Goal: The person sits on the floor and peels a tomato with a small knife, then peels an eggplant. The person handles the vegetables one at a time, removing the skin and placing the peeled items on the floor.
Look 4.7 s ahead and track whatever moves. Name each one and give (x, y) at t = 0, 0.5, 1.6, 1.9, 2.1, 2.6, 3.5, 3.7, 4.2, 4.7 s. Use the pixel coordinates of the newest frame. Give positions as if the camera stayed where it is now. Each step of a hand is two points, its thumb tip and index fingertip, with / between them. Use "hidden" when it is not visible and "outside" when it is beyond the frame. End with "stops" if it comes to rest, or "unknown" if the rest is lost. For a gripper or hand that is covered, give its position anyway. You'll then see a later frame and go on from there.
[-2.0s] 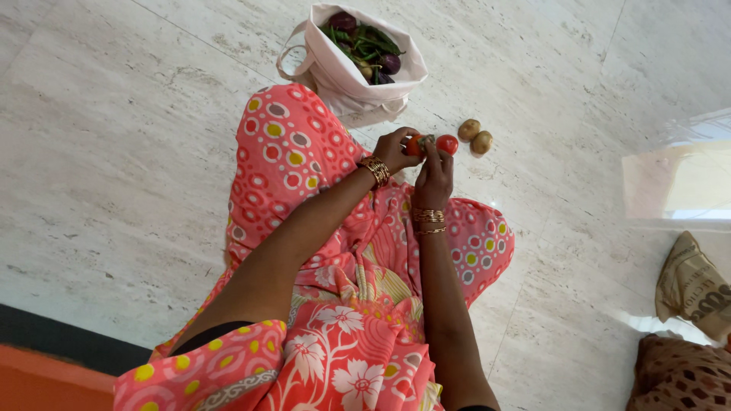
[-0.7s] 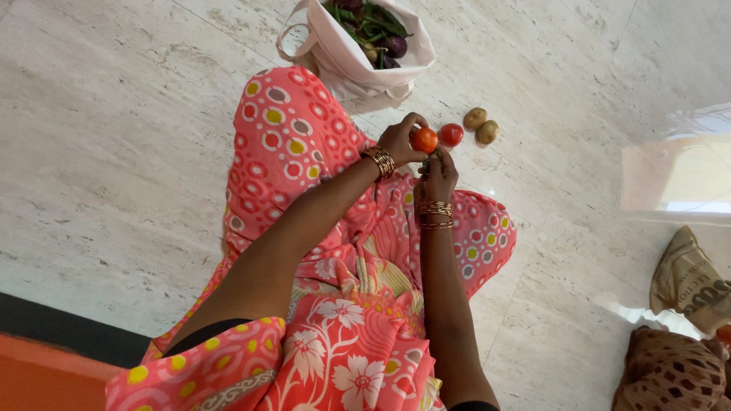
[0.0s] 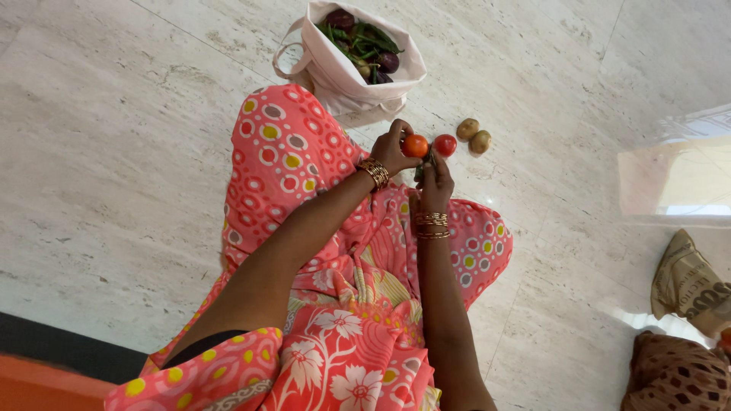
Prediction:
orange-red tomato: (415, 146) (412, 148) (402, 147) (411, 151) (414, 150) (401, 151) (400, 160) (406, 161) (400, 157) (399, 145)
small folded checkered cloth: (424, 167) (420, 150) (415, 149) (426, 157) (408, 179) (417, 148) (415, 155) (422, 164) (417, 155) (412, 157)
left hand: (422, 160)/(408, 130) (422, 162)/(412, 134) (415, 160)/(404, 137) (419, 165)/(409, 138) (421, 166)/(413, 138) (412, 163)/(409, 143) (409, 172)/(407, 148) (408, 176)/(408, 151) (406, 170)/(406, 147) (405, 160)/(396, 136)
right hand: (427, 165)/(429, 149) (421, 168)/(421, 151) (413, 170)/(412, 152) (423, 162)/(426, 147) (416, 170)/(414, 156) (416, 168)/(418, 149) (417, 173)/(417, 156) (424, 169)/(426, 156) (414, 171)/(418, 154) (409, 173)/(412, 156)

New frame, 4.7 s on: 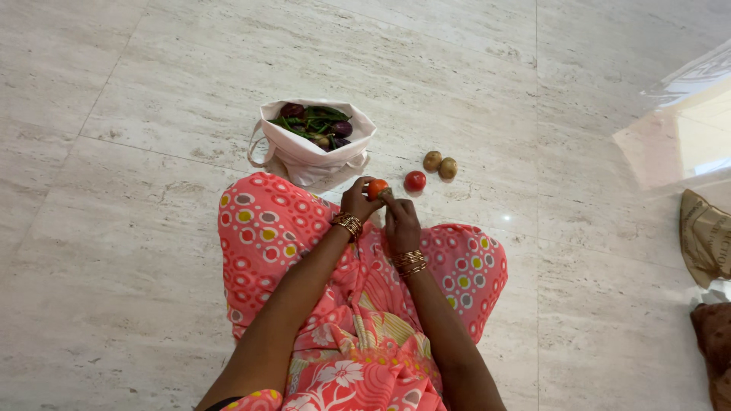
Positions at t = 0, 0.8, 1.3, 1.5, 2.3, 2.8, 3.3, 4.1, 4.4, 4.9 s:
orange-red tomato: (378, 188) (378, 192) (380, 196) (383, 197) (390, 200) (423, 189) (432, 190) (432, 194) (433, 197) (436, 199)
small folded checkered cloth: (386, 195) (392, 209) (392, 197) (395, 214) (403, 204) (434, 195) (435, 184) (435, 188) (438, 190) (440, 192)
left hand: (387, 199)/(373, 181) (388, 203)/(375, 183) (389, 208)/(380, 186) (389, 210)/(381, 187) (392, 212)/(385, 190) (395, 213)/(391, 186) (397, 206)/(394, 186) (398, 195)/(396, 178) (365, 148)/(367, 137) (341, 135)/(340, 116)
right hand: (389, 210)/(385, 195) (396, 210)/(393, 197) (395, 206)/(392, 189) (399, 205)/(395, 192) (388, 205)/(398, 191) (415, 191)/(430, 180) (425, 196)/(436, 181) (439, 193)/(438, 182) (440, 197)/(442, 186) (445, 198)/(443, 187)

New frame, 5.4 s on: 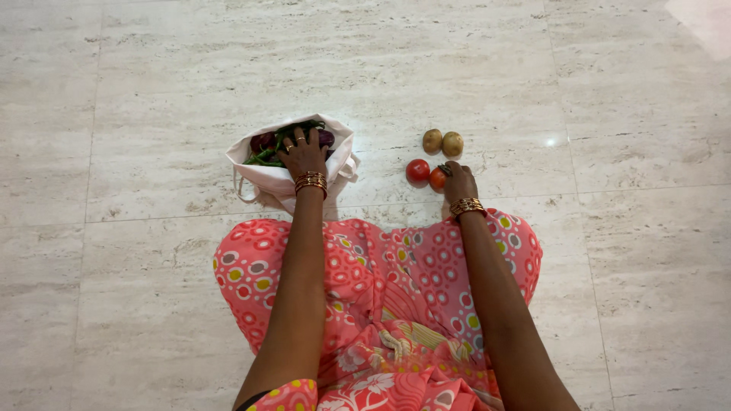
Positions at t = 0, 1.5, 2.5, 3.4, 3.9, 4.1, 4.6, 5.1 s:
orange-red tomato: (440, 178) (432, 181) (418, 173) stops
small purple eggplant: (324, 138) (324, 138) (298, 141) (280, 113) (347, 152) (371, 162) (381, 176) (354, 164)
small folded checkered cloth: (445, 170) (442, 173) (430, 170) (422, 165) (403, 153) (381, 162) (374, 166) (344, 189)
left hand: (326, 147)/(310, 132) (285, 152)/(279, 151) (292, 146)/(288, 138) (289, 121)/(286, 122) (342, 161)/(351, 162) (364, 171)/(370, 177) (374, 181)/(380, 187) (343, 166)/(359, 173)
right hand: (453, 175)/(448, 163) (447, 176)/(442, 166) (435, 172)/(429, 163) (430, 172)/(424, 154) (412, 163)/(410, 145) (394, 172)/(387, 157) (388, 173)/(379, 162) (360, 201)/(345, 191)

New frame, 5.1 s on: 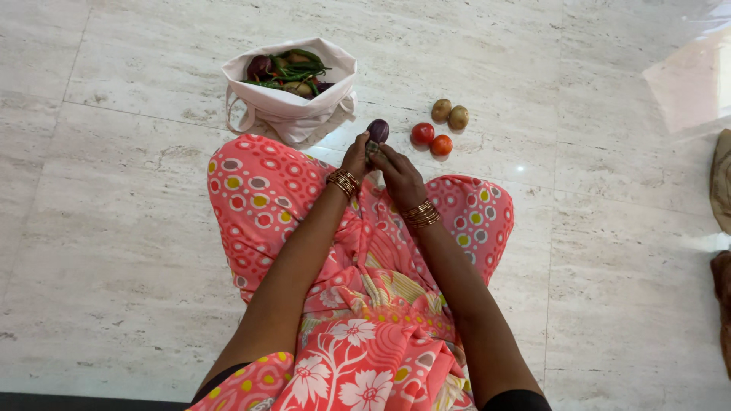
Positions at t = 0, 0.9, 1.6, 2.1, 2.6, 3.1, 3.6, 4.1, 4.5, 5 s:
small purple eggplant: (377, 132) (372, 137) (381, 155) (381, 158) (361, 148) (385, 160) (368, 150) (375, 155) (374, 154) (370, 150)
small folded checkered cloth: (372, 151) (374, 154) (392, 147) (391, 148) (371, 163) (397, 151) (372, 158) (385, 153) (382, 154) (381, 158)
left hand: (364, 132)/(377, 143) (361, 130)/(375, 139) (375, 141)/(385, 161) (373, 143)/(381, 166) (350, 137)/(367, 153) (378, 146)/(384, 171) (357, 138)/(372, 158) (366, 140)/(377, 164) (364, 139)/(373, 165) (358, 138)/(371, 157)
right hand: (385, 167)/(374, 153) (387, 172)/(378, 156) (404, 166)/(401, 148) (402, 164)/(400, 147) (384, 181)/(374, 165) (404, 165)/(403, 147) (387, 181)/(379, 162) (394, 174)/(391, 155) stops

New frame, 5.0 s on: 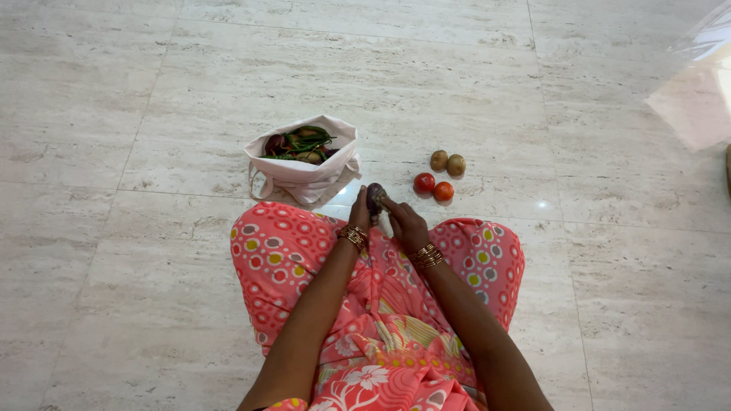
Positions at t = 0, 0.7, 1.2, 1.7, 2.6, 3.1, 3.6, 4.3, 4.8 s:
small purple eggplant: (375, 195) (387, 200) (379, 199) (383, 203) (380, 199) (387, 202) (380, 194) (376, 191) (390, 201)
small folded checkered cloth: (380, 200) (392, 192) (379, 200) (389, 194) (389, 202) (397, 191) (376, 206) (370, 204) (396, 192)
left hand: (363, 185)/(377, 201) (377, 186)/(388, 207) (366, 187)/(381, 207) (372, 185)/(387, 209) (369, 187)/(384, 203) (380, 187)/(390, 207) (366, 185)/(381, 192) (363, 181)/(380, 199) (379, 184)/(395, 203)
right hand: (391, 216)/(385, 198) (401, 208)/(397, 191) (393, 218)/(384, 201) (398, 210)/(393, 192) (395, 216)/(396, 194) (405, 205)/(404, 190) (388, 221)/(377, 205) (385, 218)/(374, 201) (400, 201)/(397, 189)

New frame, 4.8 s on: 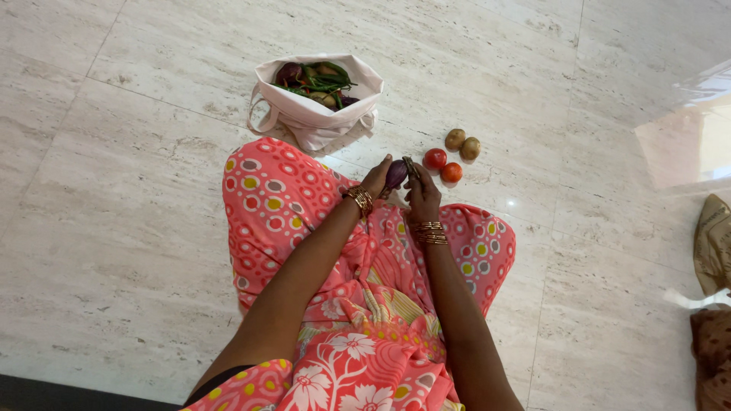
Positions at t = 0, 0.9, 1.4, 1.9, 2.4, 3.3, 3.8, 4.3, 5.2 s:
small folded checkered cloth: (410, 168) (411, 170) (395, 174) (402, 169) (412, 166) (411, 170) (391, 182) (416, 173) (415, 174)
left hand: (389, 154)/(399, 177) (396, 158)/(404, 178) (379, 151)/(391, 168) (377, 152)/(391, 172) (388, 157)/(394, 182) (389, 162)/(393, 186) (371, 154)/(384, 172) (391, 163)/(399, 180) (388, 162)/(400, 177)
right hand: (412, 179)/(411, 165) (417, 183)/(414, 167) (403, 190)/(401, 172) (409, 188)/(408, 170) (419, 183)/(418, 166) (417, 187)/(416, 170) (398, 202)/(393, 182) (419, 186)/(419, 170) (417, 186)/(416, 172)

